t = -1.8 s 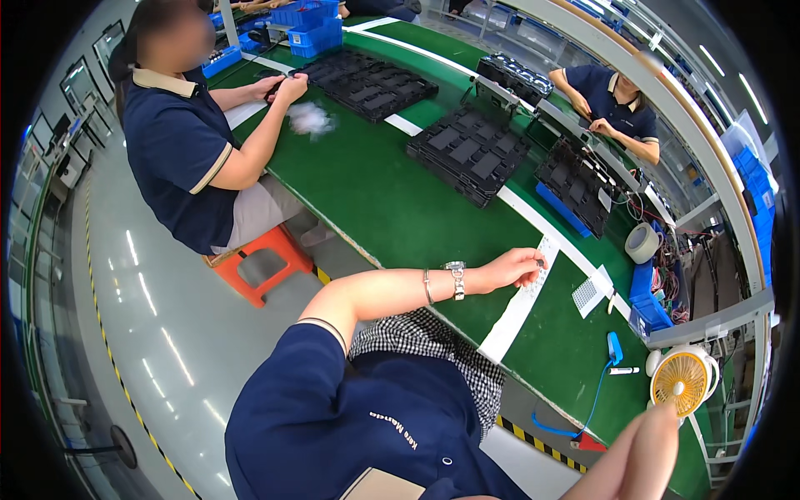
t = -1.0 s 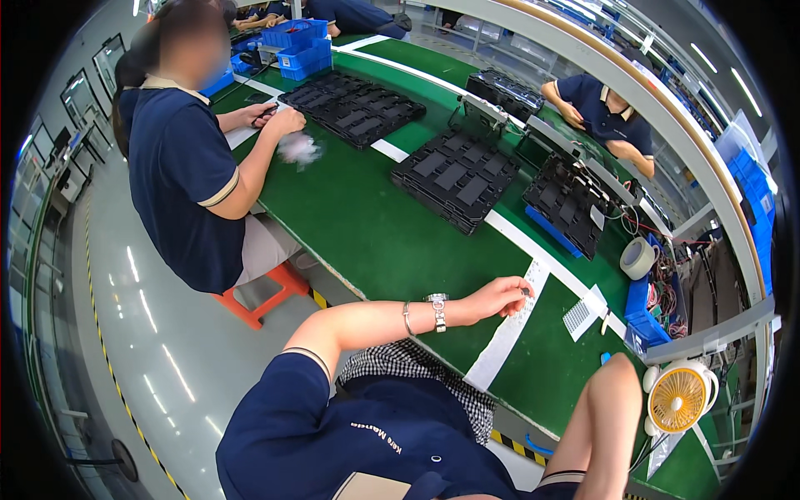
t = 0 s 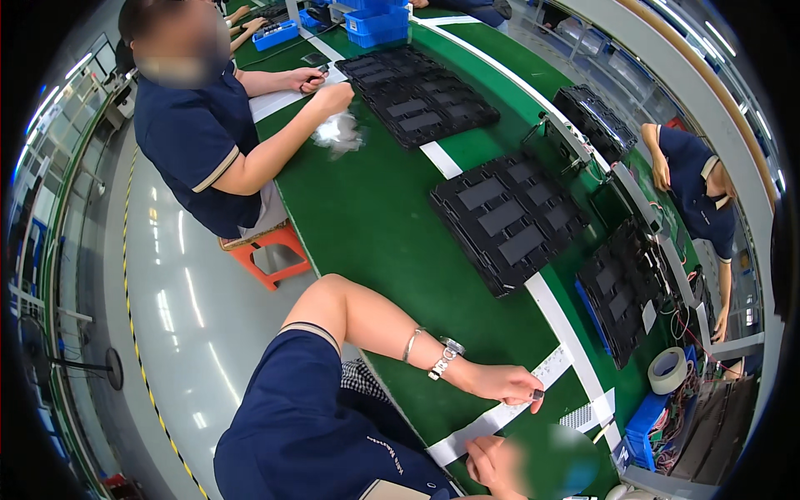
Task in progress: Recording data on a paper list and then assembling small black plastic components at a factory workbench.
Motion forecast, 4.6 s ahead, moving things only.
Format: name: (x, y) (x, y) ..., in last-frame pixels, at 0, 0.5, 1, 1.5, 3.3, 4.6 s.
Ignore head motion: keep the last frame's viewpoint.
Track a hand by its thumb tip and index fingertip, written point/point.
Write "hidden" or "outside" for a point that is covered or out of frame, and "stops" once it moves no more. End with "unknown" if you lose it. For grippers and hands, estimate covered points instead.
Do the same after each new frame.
white marker pen with black band: (578, 498) (578, 498) (578, 498) (578, 498) (578, 498) (628, 484)
left hand: (534, 399)/(528, 414) (530, 405)/(525, 416) (521, 402)/(526, 408) (525, 386)/(514, 396) stops
right hand: (472, 451)/(468, 442) (474, 451)/(473, 443) (486, 441)/(484, 437) outside outside (625, 486)/(628, 485)

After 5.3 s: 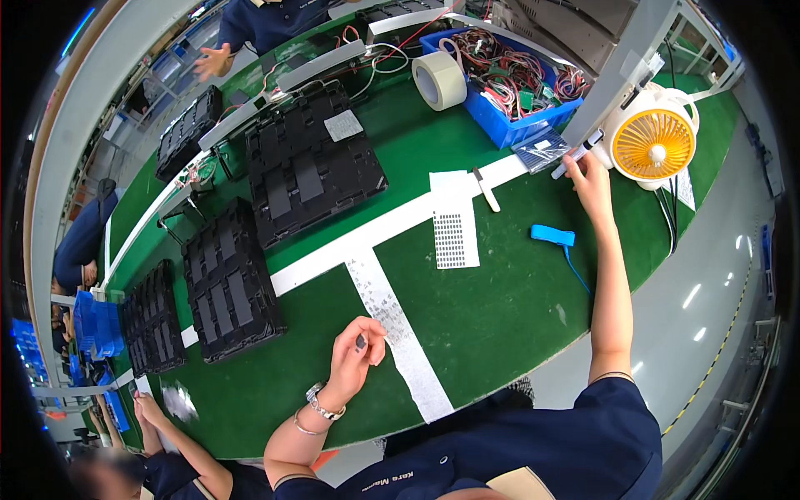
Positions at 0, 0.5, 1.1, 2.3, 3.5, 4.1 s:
white marker pen with black band: (578, 155) (580, 156) (587, 165) (575, 149) (575, 177) (581, 178)
right hand: (566, 157)/(568, 156) (576, 151)/(574, 150) (601, 145)/(596, 141) (573, 150)/(569, 139) (577, 150)/(561, 136) (581, 150)/(565, 148)

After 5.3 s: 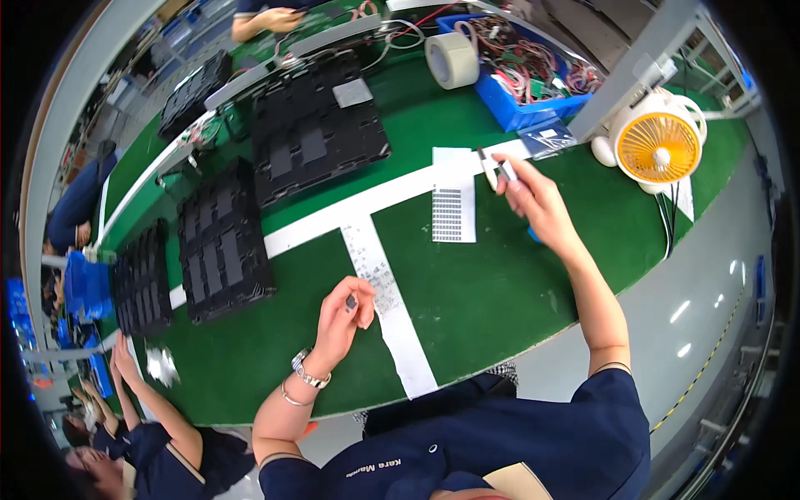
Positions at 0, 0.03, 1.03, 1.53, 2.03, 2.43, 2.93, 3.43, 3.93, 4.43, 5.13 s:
white marker pen with black band: (514, 179) (501, 186) (405, 318) (401, 313) (402, 320) (399, 334) (389, 334) (363, 352) (369, 357) stops
left hand: (353, 295)/(373, 294) (353, 297)/(372, 295) (362, 322)/(365, 295) (355, 316)/(367, 292) (357, 319)/(363, 291) (381, 331)/(379, 316) (357, 321)/(368, 312) (354, 312)/(374, 299) (371, 322)/(374, 288) (371, 324)/(372, 289) (377, 327)/(373, 288)
right hand: (512, 185)/(497, 156) (503, 194)/(484, 166) (390, 302)/(381, 319) (390, 301)/(378, 314) (390, 308)/(387, 328) (385, 320)/(397, 346) (384, 321)/(382, 334) (392, 328)/(378, 299) (392, 333)/(381, 313) (395, 333)/(388, 317) (398, 336)/(396, 322)

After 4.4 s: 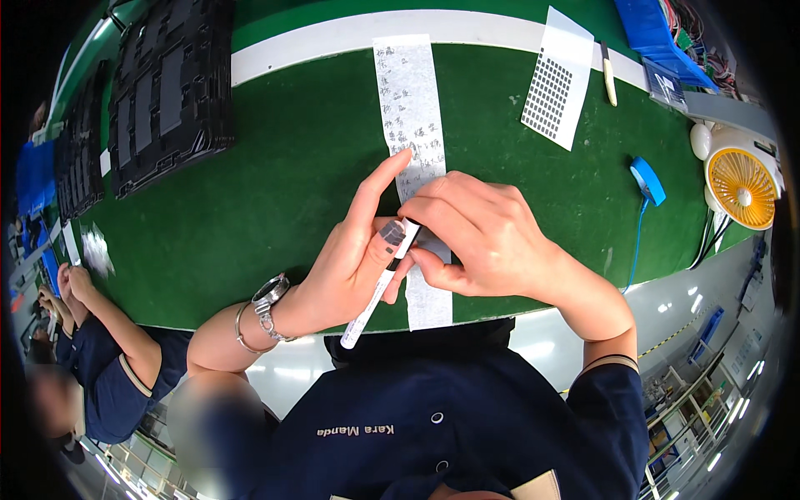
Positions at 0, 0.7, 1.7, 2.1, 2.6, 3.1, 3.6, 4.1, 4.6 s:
left hand: (398, 227)/(402, 162) (406, 232)/(404, 160) (409, 246)/(417, 168) (414, 246)/(420, 169) (406, 240)/(413, 164) (404, 226)/(411, 161) (394, 218)/(415, 165) stops
right hand: (424, 242)/(425, 219) (427, 247)/(436, 228) (428, 257)/(450, 242) (430, 258)/(451, 243) (421, 253)/(439, 233) (420, 245)/(437, 224) (416, 244)/(439, 245) (407, 242)/(433, 241) (406, 249)/(432, 238)

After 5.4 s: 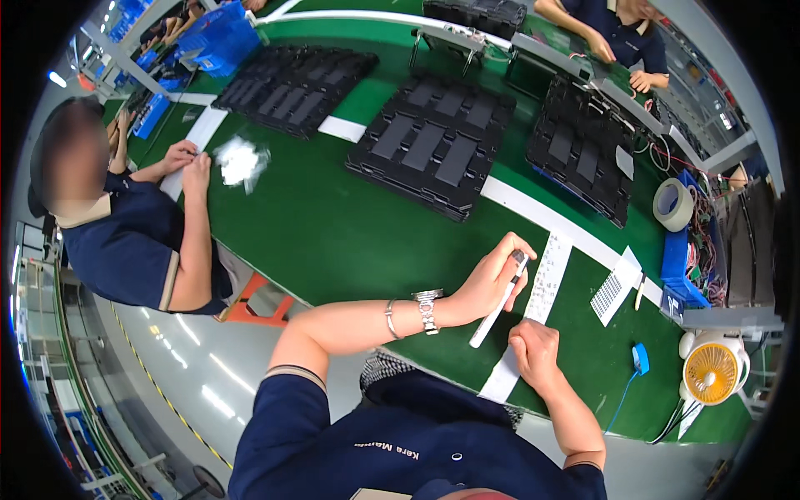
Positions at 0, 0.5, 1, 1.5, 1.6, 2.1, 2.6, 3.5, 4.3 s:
white marker pen with black band: (499, 304) (503, 279) (537, 305) (598, 352) (598, 350) (578, 350) (584, 340) (587, 344) (566, 355)
left hand: (516, 257)/(529, 259) (502, 231)/(514, 231) (519, 242)/(534, 231) (516, 250)/(532, 250) (517, 254)/(533, 257) (506, 235)/(521, 244) (512, 210)/(523, 234) (539, 226)/(541, 248) (528, 236)/(535, 238)
right hand: (506, 336)/(515, 341) (488, 334)/(494, 316) (529, 335)/(529, 322) (579, 377)/(587, 362) (569, 378)/(581, 363) (557, 382)/(569, 357) (558, 378)/(574, 350) (570, 387)/(579, 359) (561, 392)/(568, 364)

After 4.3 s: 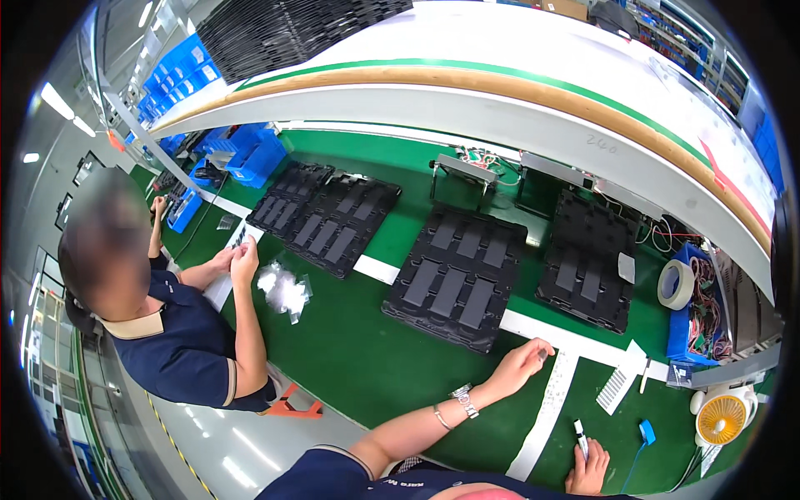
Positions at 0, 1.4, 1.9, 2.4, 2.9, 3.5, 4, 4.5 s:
white marker pen with black band: (582, 441) (585, 437) (597, 453) (603, 374) (610, 374) (617, 388) (618, 383) (626, 384)
left hand: (546, 357)/(552, 356) (548, 402)/(560, 393) (548, 393)/(561, 388) (543, 361)/(551, 362) (538, 356)/(547, 357) stops
right hand: (578, 471)/(584, 449) (578, 469)/(583, 445) (589, 470)/(589, 460) (587, 386)/(599, 366) (608, 393)/(617, 364) (630, 393)/(626, 368) (622, 394)/(626, 375) (632, 395)/(627, 363)

